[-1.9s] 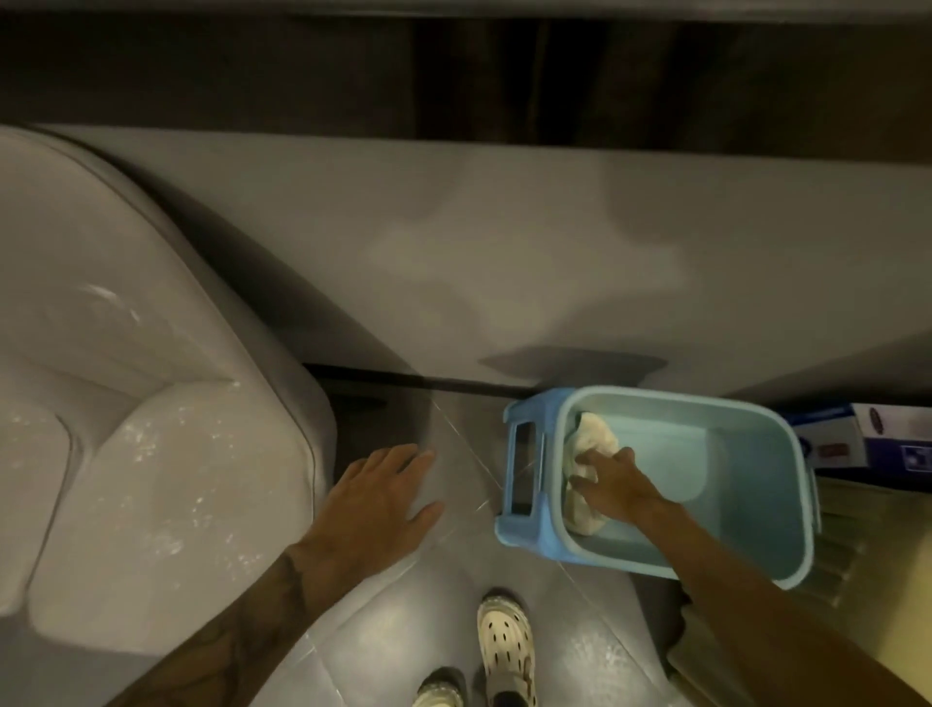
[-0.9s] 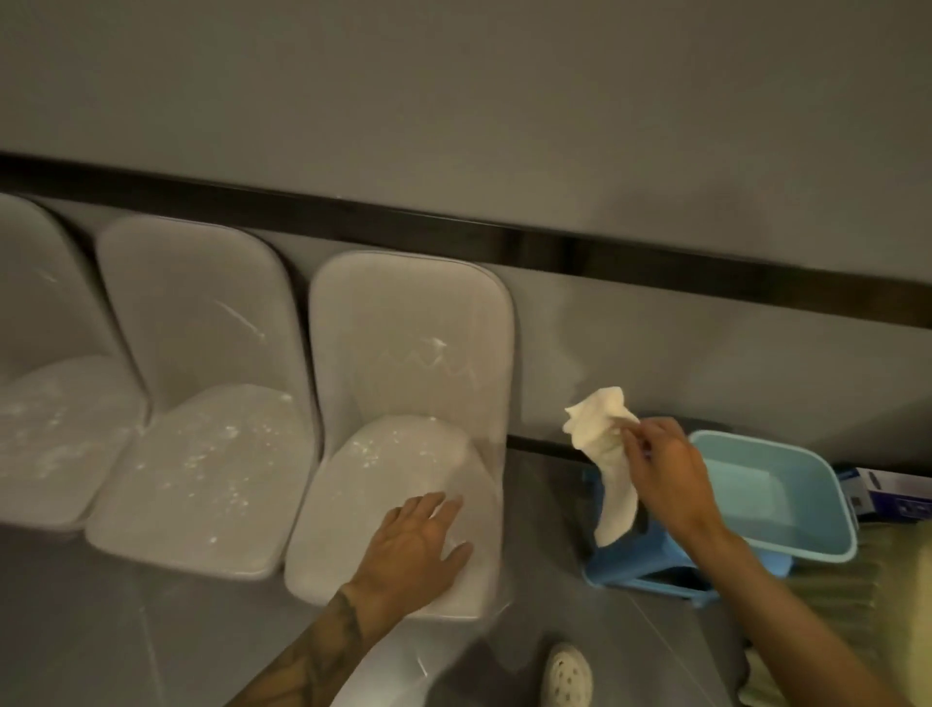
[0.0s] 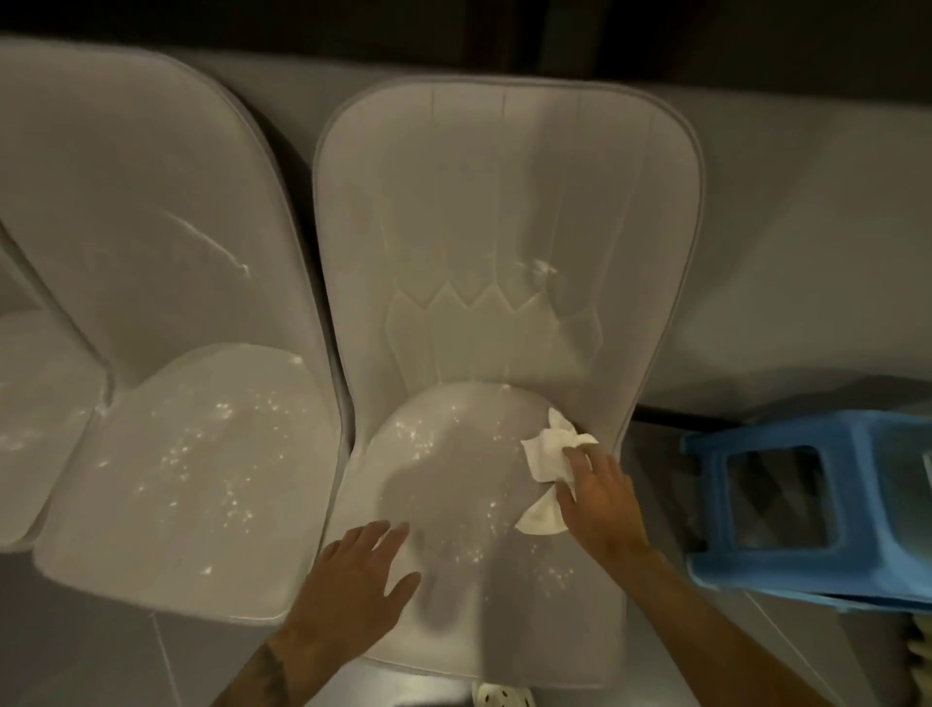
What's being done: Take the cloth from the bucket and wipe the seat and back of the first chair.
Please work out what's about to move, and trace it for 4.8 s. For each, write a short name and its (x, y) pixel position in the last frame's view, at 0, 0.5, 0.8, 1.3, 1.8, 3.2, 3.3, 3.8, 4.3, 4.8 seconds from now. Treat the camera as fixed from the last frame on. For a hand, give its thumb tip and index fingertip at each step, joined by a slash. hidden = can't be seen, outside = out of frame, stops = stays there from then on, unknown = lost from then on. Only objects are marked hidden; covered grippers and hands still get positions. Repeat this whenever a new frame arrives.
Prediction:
white cloth: (555, 468) (557, 474) (548, 466) (504, 472) (525, 480) (510, 450) (500, 439) (483, 438) (478, 451) (461, 455)
left hand: (420, 566)/(410, 512) (389, 509)/(382, 475) (372, 503)/(370, 462) stops
right hand: (559, 478)/(567, 448) (542, 493)/(557, 452) (538, 468)/(544, 436) (495, 471)/(497, 443) (517, 479)/(519, 450) (497, 447)/(504, 417) (470, 440)/(485, 404) (451, 440)/(463, 404) (454, 456)/(464, 420) (452, 456)/(454, 427)

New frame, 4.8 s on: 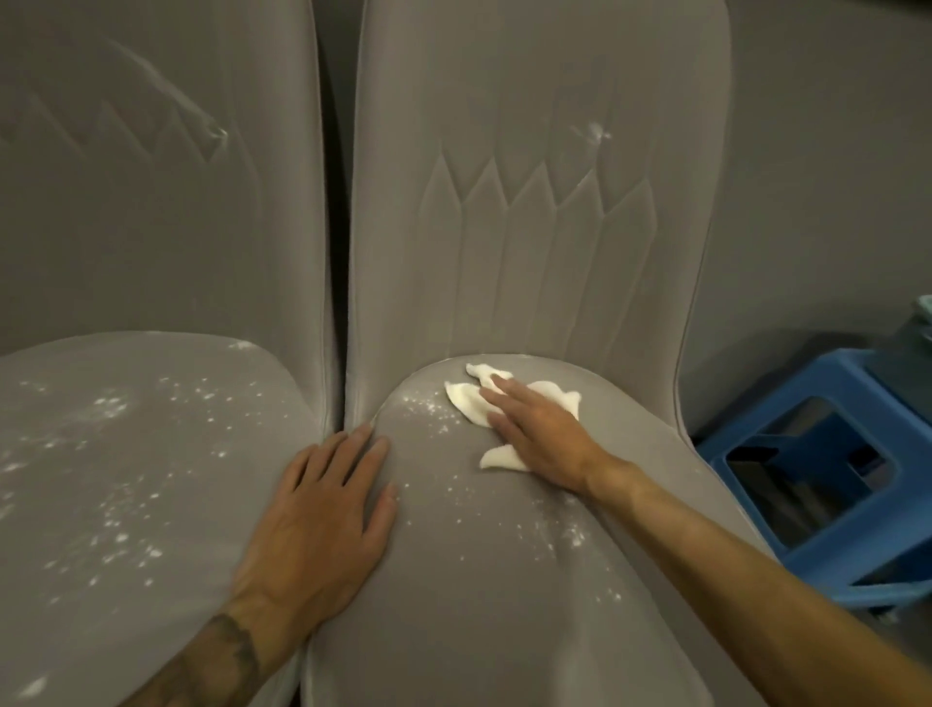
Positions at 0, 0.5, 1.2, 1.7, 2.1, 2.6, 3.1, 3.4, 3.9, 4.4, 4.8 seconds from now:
white cloth: (510, 413) (495, 412) (466, 385) (434, 418) (429, 420) (417, 448) (434, 446) (408, 481) (419, 468) (414, 426) (406, 437)
left hand: (388, 490)/(379, 450) (389, 486)/(379, 449) (389, 485)/(381, 445) (388, 486)/(381, 448) (388, 486)/(380, 448) (346, 488)/(334, 456) (332, 494)/(323, 476) (332, 490)/(325, 472) (334, 491)/(327, 471) (336, 494)/(329, 478) (336, 490)/(332, 469)
right hand: (498, 415)/(488, 387) (483, 420)/(470, 394) (441, 384)/(435, 364) (419, 425)/(405, 403) (411, 429)/(396, 409) (401, 459)/(383, 433) (419, 453)/(398, 428) (383, 487)/(367, 459) (407, 477)/(388, 443) (381, 431)/(379, 413) (369, 436)/(380, 436)

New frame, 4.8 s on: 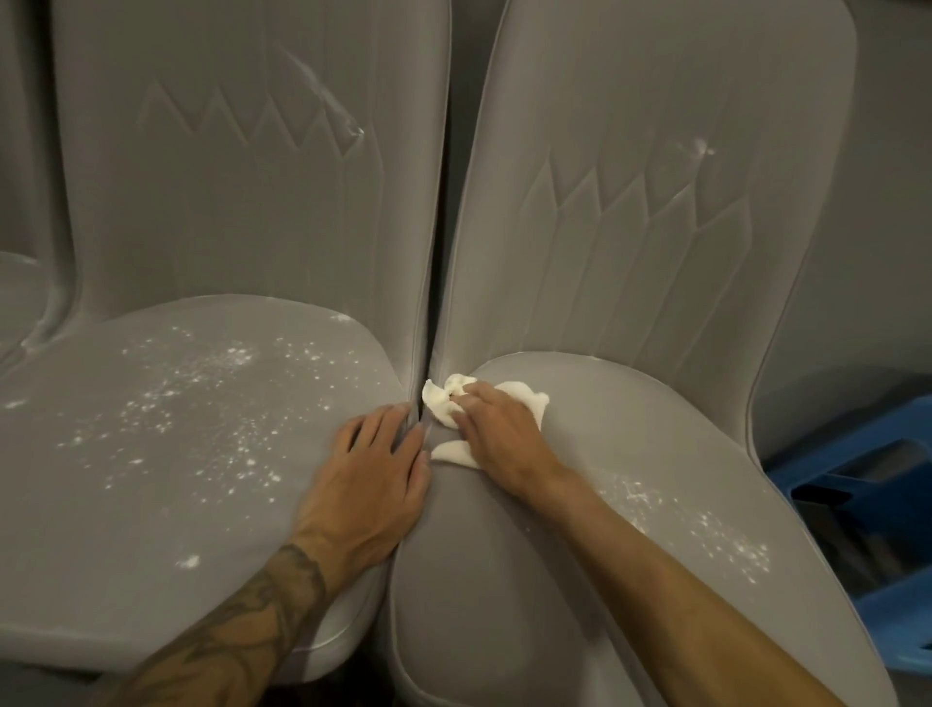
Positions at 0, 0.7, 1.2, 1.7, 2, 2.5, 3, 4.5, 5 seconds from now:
white cloth: (481, 417) (508, 415) (540, 424) (533, 434) (534, 452) (546, 431) (600, 433) (684, 477) (729, 472)
right hand: (450, 411)/(457, 413) (491, 418)/(479, 393) (513, 422)/(510, 399) (489, 443)/(500, 407) (515, 458)/(504, 426) (510, 440)/(519, 411) (543, 439)/(562, 391) (672, 480)/(657, 449) (711, 469)/(697, 441)

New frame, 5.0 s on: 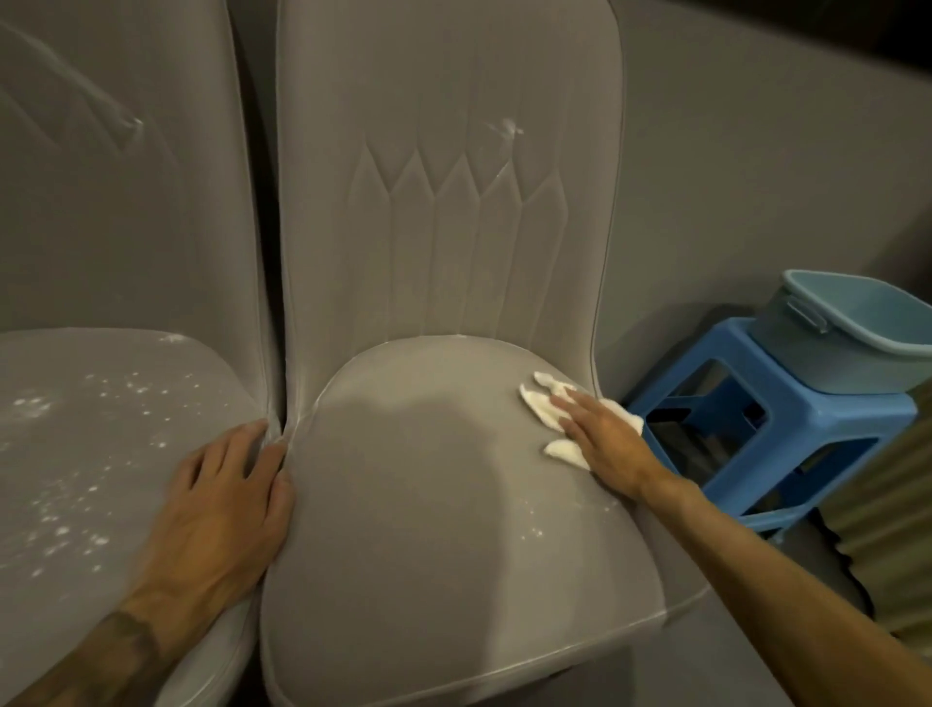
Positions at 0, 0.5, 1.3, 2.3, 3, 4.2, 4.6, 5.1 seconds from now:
white cloth: (578, 418) (584, 409) (587, 440) (596, 509) (582, 472) (499, 512) (467, 547) (442, 561)
left hand: (286, 475)/(277, 459) (281, 478)/(274, 456) (280, 479)/(270, 458) (288, 475)/(277, 458) (306, 476)/(282, 451) (271, 498)/(251, 473) (244, 535)/(221, 510) (243, 534)/(218, 510)
right hand: (563, 420)/(552, 397) (564, 413)/(558, 390) (559, 446)/(553, 414) (588, 518)/(568, 477) (557, 474)/(539, 442) (472, 534)/(463, 477) (433, 587)/(426, 515) (426, 583)/(407, 529)

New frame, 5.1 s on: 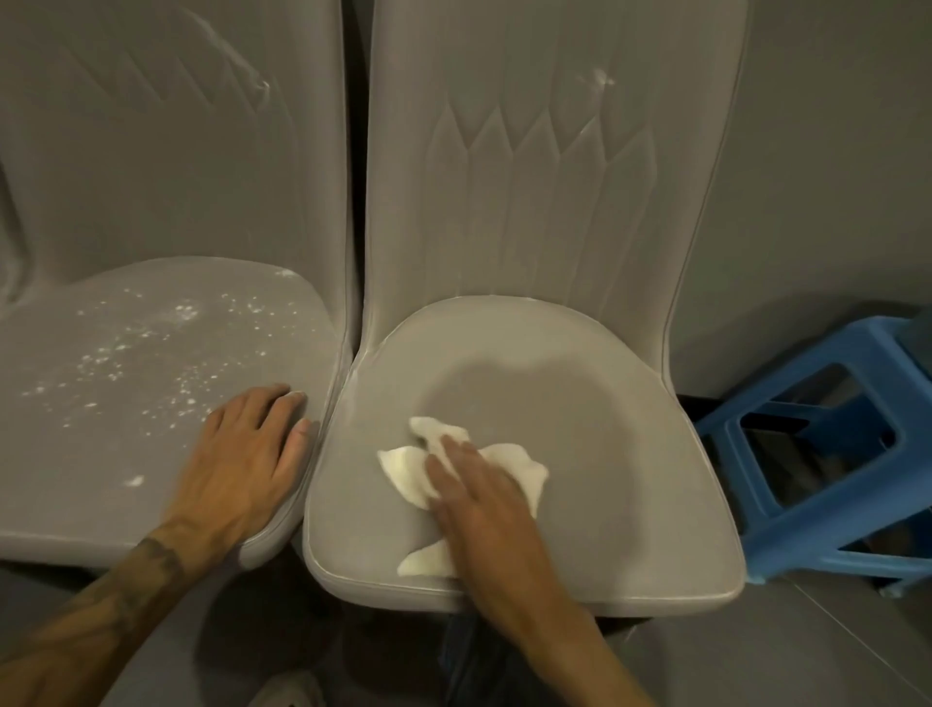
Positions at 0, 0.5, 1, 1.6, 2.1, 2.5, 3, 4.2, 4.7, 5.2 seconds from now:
white cloth: (459, 488) (415, 444) (369, 379) (361, 412) (347, 527) (352, 542) (462, 575) (515, 568) (637, 570) (681, 467)
left hand: (305, 427)/(295, 409) (304, 425)/(299, 407) (292, 427)/(296, 408) (280, 432)/(291, 411) (276, 434)/(286, 411) (275, 437)/(282, 412) (311, 438)/(287, 412) (313, 438)/(290, 411) (308, 427)/(287, 404) (284, 438)/(272, 405)
right hand: (440, 502)/(434, 455) (400, 450)/(392, 411) (331, 426)/(341, 374) (312, 453)/(318, 394) (296, 642)/(299, 520) (327, 615)/(326, 532) (450, 621)/(434, 569) (471, 580)/(477, 554) (603, 565)/(605, 550) (678, 440)/(672, 413)

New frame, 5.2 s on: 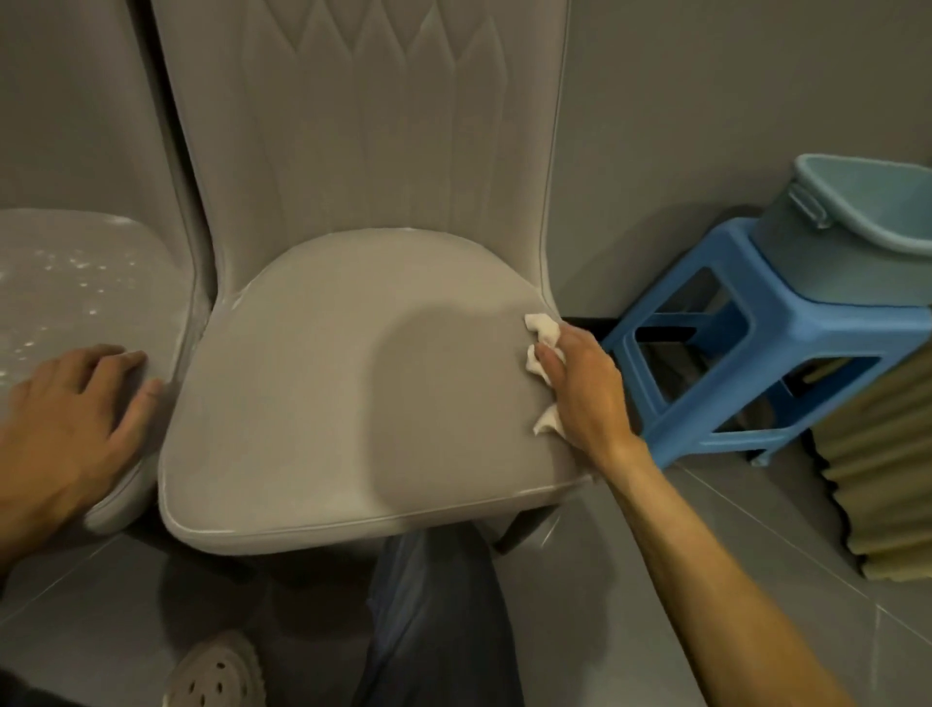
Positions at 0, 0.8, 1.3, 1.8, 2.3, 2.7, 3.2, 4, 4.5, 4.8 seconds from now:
white cloth: (548, 370) (528, 329) (490, 276) (438, 242) (371, 235) (291, 269) (233, 332) (278, 281) (408, 172) outside
left hand: (132, 401)/(118, 368) (150, 383)/(131, 368) (198, 308)/(188, 312) (209, 298)/(207, 300) (205, 302)/(209, 298) (194, 303)/(208, 291) (194, 310)/(205, 293) (187, 293)/(209, 284) (217, 131)/(188, 62) outside
right hand: (542, 344)/(538, 321) (530, 332)/(521, 312) (474, 270)/(478, 260) (429, 233)/(431, 229) (361, 221)/(363, 223) (273, 255)/(273, 258) (209, 320)/(208, 329) (257, 273)/(249, 275) (425, 155)/(420, 150) outside

